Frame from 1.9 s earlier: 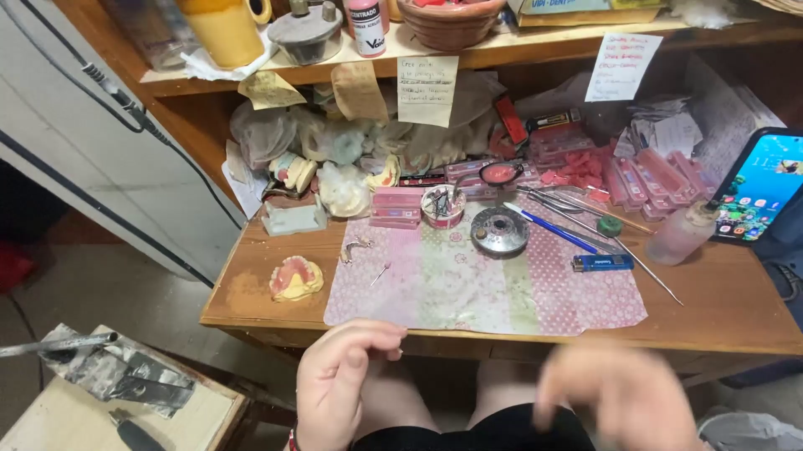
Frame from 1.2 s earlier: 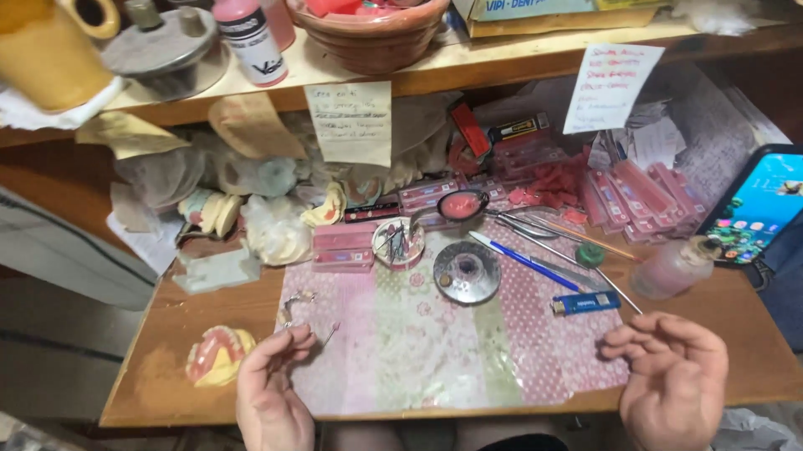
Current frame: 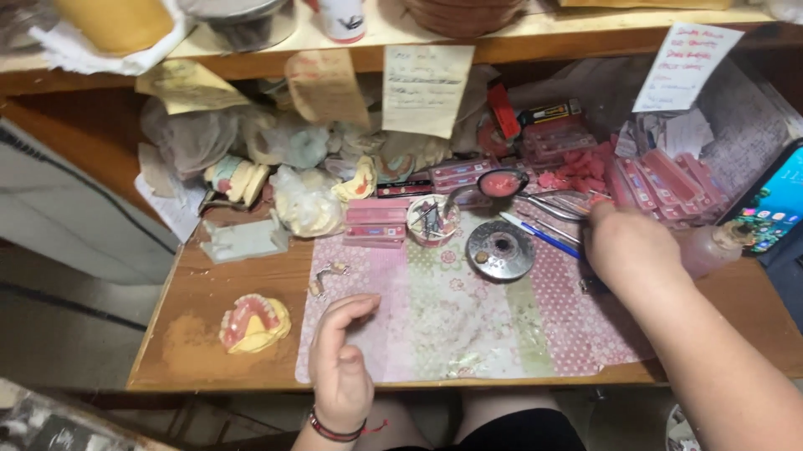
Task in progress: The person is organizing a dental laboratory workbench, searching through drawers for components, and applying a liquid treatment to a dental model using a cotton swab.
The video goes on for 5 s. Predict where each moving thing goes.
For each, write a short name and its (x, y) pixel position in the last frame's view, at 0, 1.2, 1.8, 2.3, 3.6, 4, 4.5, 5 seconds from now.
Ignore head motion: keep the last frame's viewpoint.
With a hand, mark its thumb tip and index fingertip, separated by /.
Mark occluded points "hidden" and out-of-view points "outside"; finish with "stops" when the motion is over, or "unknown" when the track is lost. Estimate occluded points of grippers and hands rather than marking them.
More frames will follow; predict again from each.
round metal alcohol burner: (499, 252) (503, 225) stops
yellow mug: (110, 18) (110, 18) (110, 18) (110, 18) (110, 18) outside outside (114, 3)
white paper towel: (110, 53) (110, 53) (110, 53) (110, 53) (134, 57) (72, 5) outside (257, 410)
left hand: (347, 353)/(369, 306) (352, 359)/(381, 312) (269, 347)/(265, 339) (372, 299)/(361, 305) (125, 119)/(111, 115) (120, 79)/(125, 63) outside (224, 349)/(220, 363)
right hand: (597, 229)/(604, 224) (515, 246)/(550, 225) (488, 289)/(519, 312) (549, 351)/(568, 293) (356, 209)/(364, 163) outside outside outside/(266, 438)

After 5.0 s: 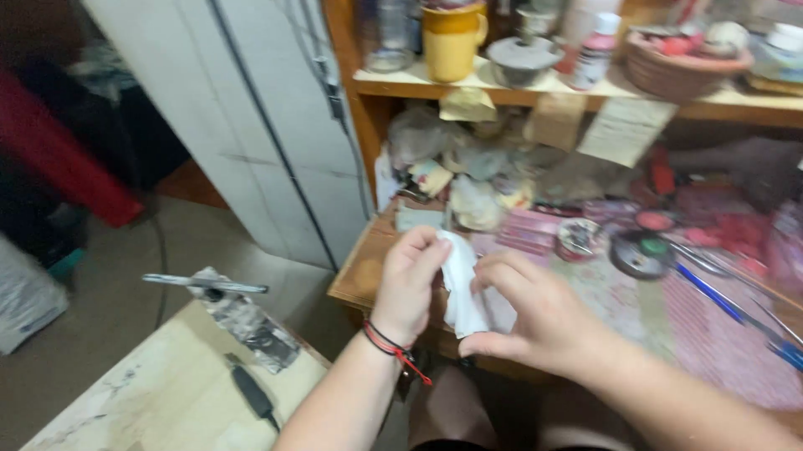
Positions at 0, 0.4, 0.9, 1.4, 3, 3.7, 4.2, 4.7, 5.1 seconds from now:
white paper towel: (460, 286) (599, 319) (617, 321) (635, 325) (606, 317) stops
wooden drawer: hidden hidden hidden hidden (464, 359) (458, 417) stops
small clear glass dish: hidden hidden hidden hidden hidden hidden (452, 435) (615, 302) (623, 310)
small clear glass dish: hidden hidden hidden hidden hidden hidden hidden (498, 383) (540, 389)
left hand: (449, 244)/(444, 252) (614, 350)/(600, 298) (557, 295)/(550, 264) (626, 371)/(634, 317) (472, 392)/(462, 373) outside/(397, 450) (408, 425)/(409, 405) (500, 397)/(505, 363) (539, 402)/(555, 370)
right hand: (464, 356)/(478, 291) (632, 321)/(619, 320) (702, 317)/(704, 305) (572, 361)/(591, 299) outside outside/(429, 419) outside/(451, 424) (608, 323)/(607, 278) (550, 431)/(553, 367)

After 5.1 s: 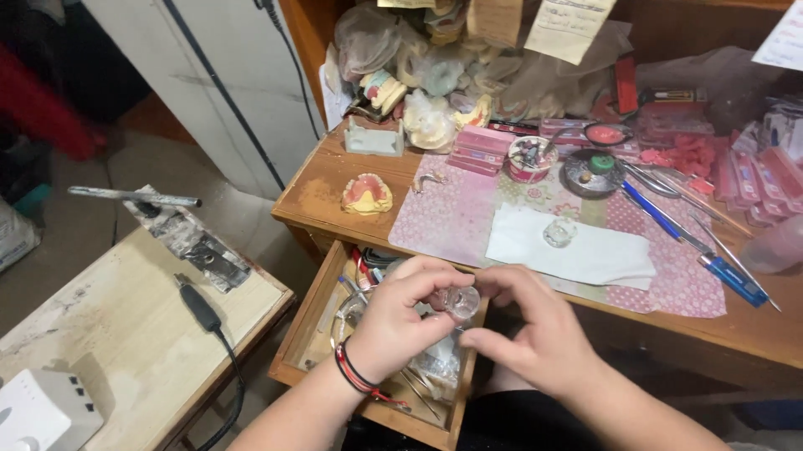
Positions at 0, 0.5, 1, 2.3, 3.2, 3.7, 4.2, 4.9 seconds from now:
wooden drawer: (383, 341) (383, 341) (383, 341) (383, 341) (383, 341) (383, 341) (383, 341) (397, 306)
small clear glass dish: (560, 232) (560, 232) (559, 225) hidden hidden hidden hidden (587, 251)
small clear glass dish: (458, 302) (649, 235) (646, 247) stops
double-ended metal spatula: hidden hidden hidden (342, 370) (342, 370) (342, 370) (334, 363) (467, 275)
left hand: (456, 315)/(473, 283) (410, 342)/(414, 322) (344, 420)/(339, 332) (289, 384)/(280, 353) (293, 369)/(286, 348) (294, 368)/(290, 343) (294, 371)/(291, 351) (371, 389)/(358, 344)
right hand: (461, 340)/(474, 281) (645, 246)/(646, 210) (547, 241)/(554, 215) (437, 356)/(420, 366) (415, 364)/(402, 361) (397, 389)/(375, 382) (370, 361)/(370, 378) (464, 279)/(473, 281)

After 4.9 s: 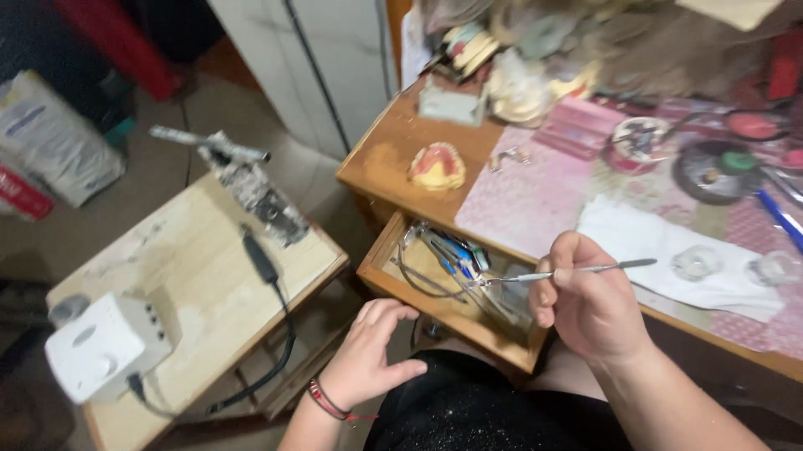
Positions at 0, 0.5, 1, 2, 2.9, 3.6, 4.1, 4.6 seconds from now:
wooden drawer: (462, 286) (469, 247) hidden hidden hidden hidden hidden hidden
double-ended metal spatula: (567, 272) (608, 280) outside hidden outside hidden hidden outside
left hand: (426, 366)/(415, 318) (458, 275)/(460, 227) (778, 422)/(749, 408) outside outside outside outside outside
right hand: (553, 273)/(563, 277) (598, 283)/(588, 283) outside outside outside outside outside outside

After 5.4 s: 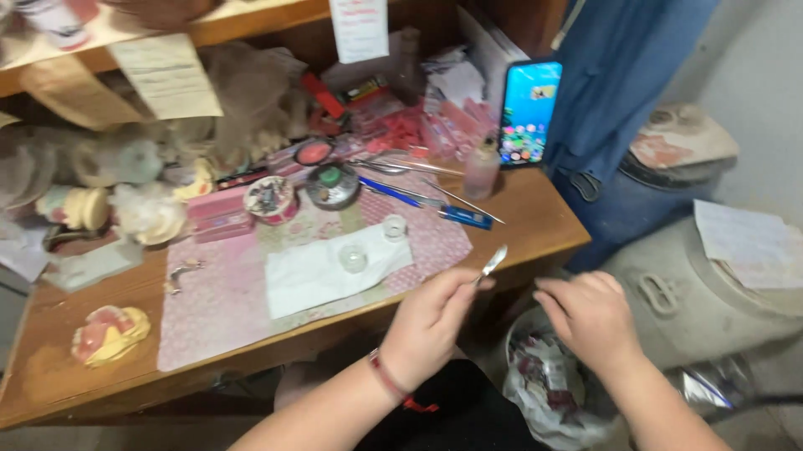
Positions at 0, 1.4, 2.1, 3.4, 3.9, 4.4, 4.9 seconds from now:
double-ended metal spatula: (477, 281) (496, 305) (581, 344) hidden hidden hidden hidden
thin metal wax knife: (414, 195) hidden (648, 361) hidden (691, 349) hidden hidden
left hand: (473, 286)/(489, 285) (494, 313)/(512, 296) (591, 358)/(605, 337) (589, 358)/(599, 340) (585, 363)/(611, 333) (568, 360)/(604, 328) (579, 359)/(612, 329)
right hand: (539, 294)/(541, 287) (601, 278)/(593, 260) (651, 376)/(651, 355) (671, 359)/(663, 362) (703, 367)/(692, 360) (673, 371)/(669, 374) (669, 359)/(657, 367)

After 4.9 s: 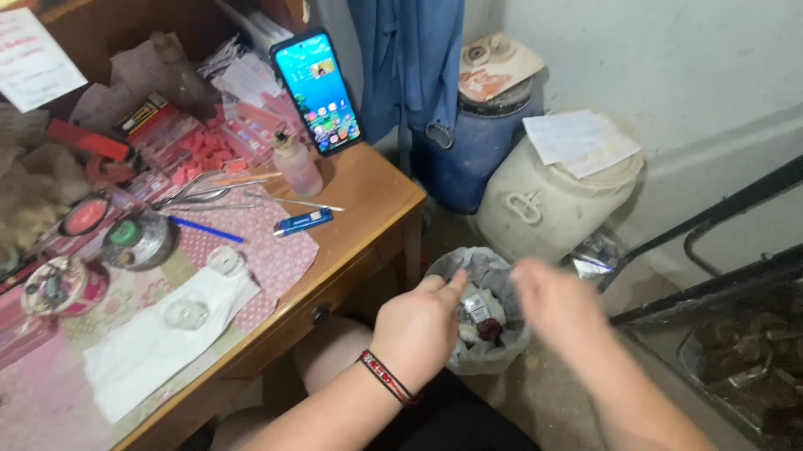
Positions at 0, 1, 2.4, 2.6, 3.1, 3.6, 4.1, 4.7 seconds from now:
small clear glass dish: (226, 261) (226, 261) (392, 259) (463, 250) (486, 240) (477, 245) (490, 244) (466, 235)
double-ended metal spatula: hidden (149, 375) (282, 239) stops
left hand: (445, 313)/(463, 273) (132, 381)/(111, 392) (403, 283)/(401, 243) (458, 280)/(461, 243) (496, 259)/(501, 221) (484, 263)/(485, 225) (494, 261)/(497, 224) (478, 255)/(479, 215)
right hand: (518, 276)/(514, 286) (214, 274)/(201, 262) (393, 257)/(392, 261) (468, 256)/(467, 262) (536, 275)/(545, 271) (495, 243)/(486, 243) (507, 250)/(496, 246) (515, 251)/(510, 228)

